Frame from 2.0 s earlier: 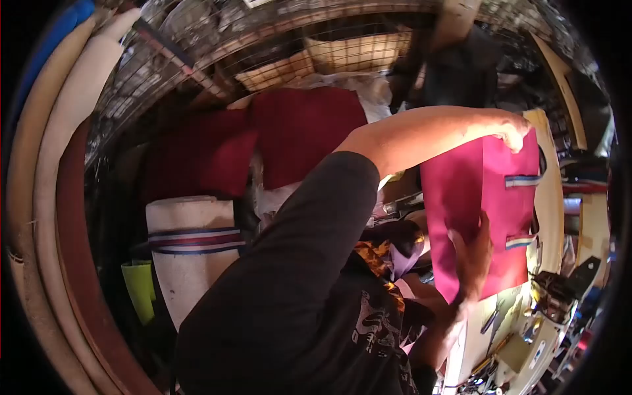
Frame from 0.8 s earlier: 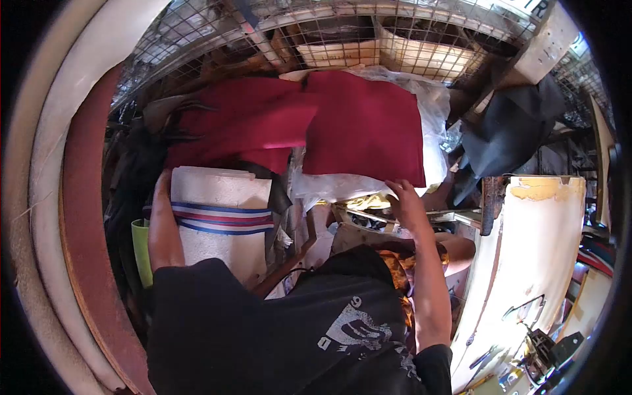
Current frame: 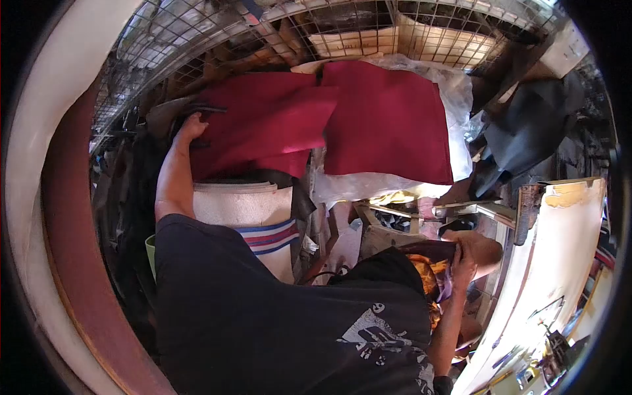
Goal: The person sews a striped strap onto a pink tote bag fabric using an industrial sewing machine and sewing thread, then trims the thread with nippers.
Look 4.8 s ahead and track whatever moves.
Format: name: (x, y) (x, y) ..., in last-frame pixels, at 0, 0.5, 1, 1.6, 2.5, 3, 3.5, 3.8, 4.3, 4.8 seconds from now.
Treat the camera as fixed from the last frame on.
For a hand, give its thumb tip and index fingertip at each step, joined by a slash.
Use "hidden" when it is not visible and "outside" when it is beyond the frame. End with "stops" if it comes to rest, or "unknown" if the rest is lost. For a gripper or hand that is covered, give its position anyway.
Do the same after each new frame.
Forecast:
pink tote bag panel with striped handles: (259, 126) (265, 125) (264, 124) (277, 129) (455, 225) stops
plain pink tote bag fabric: (385, 123) (385, 123) (385, 123) (385, 123) (385, 123) (392, 126) (560, 248) (515, 262) (515, 293) (529, 291)
left hand: (208, 124)/(199, 113) (211, 112)/(202, 112) (238, 104)/(226, 105) (253, 145)/(262, 134) (436, 170)/(443, 166) (403, 105)/(411, 98) (516, 377)/(530, 377) (541, 286)/(556, 281) (522, 322)/(538, 316) (546, 303)/(560, 295)
right hand: (459, 247)/(461, 240) (458, 238)/(459, 232) (460, 239)/(460, 233) (466, 249)/(467, 244) (478, 358)/(484, 356) (497, 365)/(503, 364) (516, 362)/(522, 336) (513, 333)/(510, 318) (492, 365)/(501, 367) (518, 352)/(524, 350)

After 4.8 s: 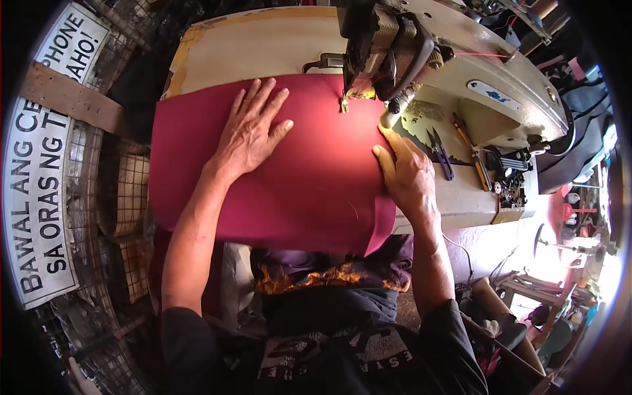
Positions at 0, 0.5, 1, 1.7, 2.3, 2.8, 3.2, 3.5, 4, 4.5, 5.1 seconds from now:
plain pink tote bag fabric: (272, 166) (272, 156) (276, 153) (276, 157) (272, 162) (272, 157) (272, 157) (269, 163) stops
red, white and blue striped strap: hidden hidden hidden hidden hidden hidden hidden hidden hidden (233, 381) (214, 376)
left hand: (289, 123)/(282, 89) (286, 107)/(283, 75) (287, 107)/(283, 75) (222, 110)/(220, 87) (173, 172)/(155, 150) (173, 173)/(156, 151) (173, 172)/(156, 150) (170, 171)/(154, 150) (133, 248)/(128, 240) (235, 371)/(224, 365) (218, 368)/(211, 364)
right hand: (380, 149)/(382, 130) (379, 150)/(380, 138) (381, 150)/(380, 137) (448, 164)/(452, 150) (375, 162)/(379, 135) unknown

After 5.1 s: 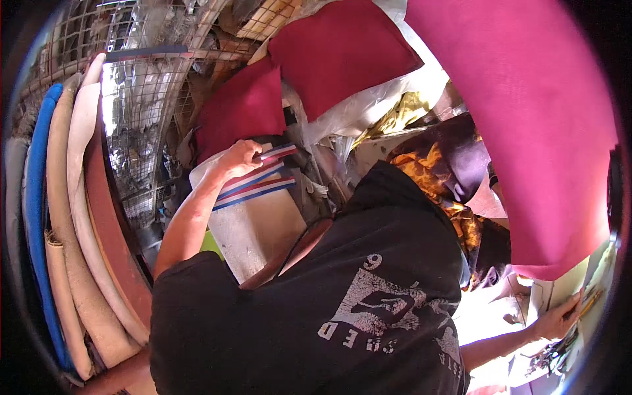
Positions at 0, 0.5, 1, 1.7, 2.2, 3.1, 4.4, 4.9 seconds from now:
red, white and blue striped strap: (247, 165) (308, 149) (564, 231) (570, 193) (550, 210) (544, 208) (556, 215) (544, 207)
left hand: (261, 163)/(258, 152) (357, 144)/(363, 140) (558, 280)/(583, 248) (595, 219)/(588, 227) (607, 206)/(603, 197) (611, 209)/(611, 206) (609, 204)/(612, 215) unknown
right hand: (579, 297)/(582, 289) (537, 268)/(550, 262) (570, 286)/(580, 285) unknown

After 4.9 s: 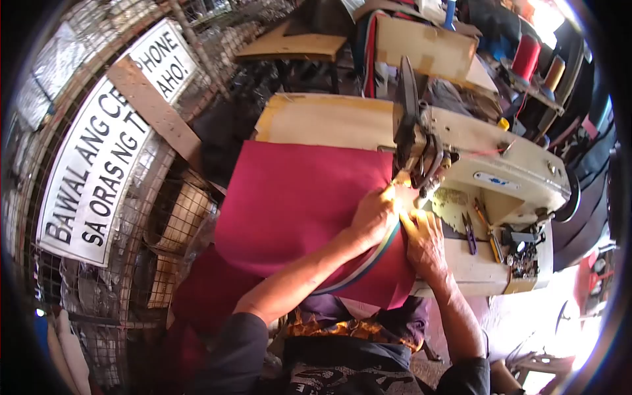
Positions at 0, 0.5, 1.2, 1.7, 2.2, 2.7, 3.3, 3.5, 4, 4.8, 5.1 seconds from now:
red, white and blue striped strap: (351, 276) (358, 281) (354, 308) (374, 313) (385, 309) (394, 329) (404, 331) (386, 344) (369, 308) (370, 294) (370, 293)
left hand: (397, 207)/(405, 197) (402, 208)/(404, 200) (397, 247)/(414, 224) (406, 265)/(411, 252) (398, 284)/(409, 282) (375, 338)/(378, 334) (306, 218)/(327, 209) (376, 224)/(402, 222) (390, 242)/(397, 237) (391, 207)/(392, 204) (391, 206)/(393, 202)
right hand: (411, 234)/(402, 214) (395, 239)/(405, 219) (401, 245)/(402, 233) (410, 265)/(411, 259) (407, 289)/(413, 279) (503, 293)/(505, 282) outside outside (414, 232)/(416, 218) (402, 212)/(404, 205) (400, 212)/(401, 203)

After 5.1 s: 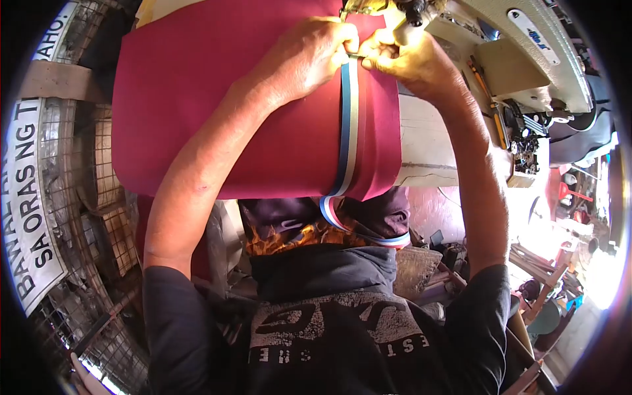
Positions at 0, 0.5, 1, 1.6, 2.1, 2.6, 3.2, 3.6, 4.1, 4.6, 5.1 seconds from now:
red, white and blue striped strap: (334, 196) (332, 196) (334, 197) (337, 192) (341, 198) (342, 209) (421, 329) (404, 340) (359, 256) (484, 123) (484, 109)
left hand: (348, 51)/(349, 45) (344, 58)/(343, 53) (341, 65)/(347, 61) (311, 56)/(352, 63) (356, 56)/(351, 49) (357, 62)/(364, 54) (425, 253)/(477, 294) (390, 284)/(470, 335) (345, 177)/(351, 156) (330, 37)/(314, 26) (332, 38)/(324, 40)
right hand: (365, 61)/(364, 47) (369, 58)/(379, 54) (372, 71)/(365, 65) (393, 69)/(360, 63) (393, 88)/(366, 64) (390, 94)/(366, 64) (488, 261)/(402, 268) (412, 287)/(394, 265) (361, 209)/(371, 173) (414, 67)/(407, 40) (347, 66)/(349, 55)

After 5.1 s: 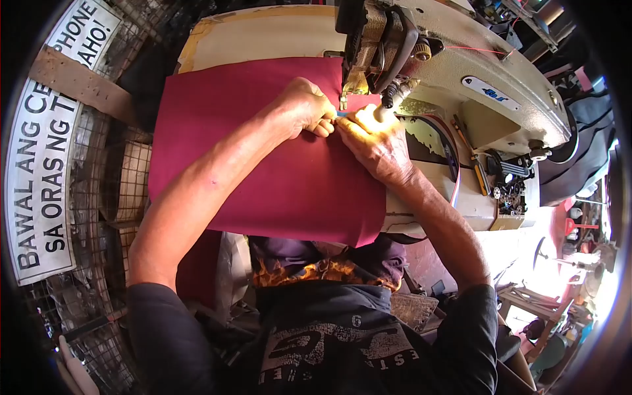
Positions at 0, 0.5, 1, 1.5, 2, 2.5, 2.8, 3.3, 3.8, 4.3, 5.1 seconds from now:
plain pink tote bag fabric: (267, 153) (267, 153) (267, 153) (267, 153) (271, 137) (271, 136) (271, 136) (272, 137) (276, 146) stops
red, white and blue striped strap: (454, 163) (450, 158) (451, 146) (453, 144) (449, 139) (446, 134) (446, 136) (448, 136) (450, 167) (453, 178) (448, 152)
left hand: (335, 111)/(329, 112) (331, 123)/(330, 118) (318, 134)/(323, 124) (321, 129)/(329, 119) (322, 125)/(327, 114) (323, 122)/(324, 115) (326, 118)/(327, 110) (323, 121)/(330, 111) (325, 117)/(329, 112) (325, 117)/(335, 106) (326, 113)/(337, 106)
right hand: (345, 135)/(346, 127) (348, 136)/(340, 124) (357, 134)/(352, 122) (363, 139)/(357, 128) (362, 129)/(354, 117) (361, 127)/(354, 114) (359, 126)/(351, 113) (359, 124)/(358, 106) (363, 121)/(370, 113) (364, 121)/(372, 117) (493, 170)/(497, 158)

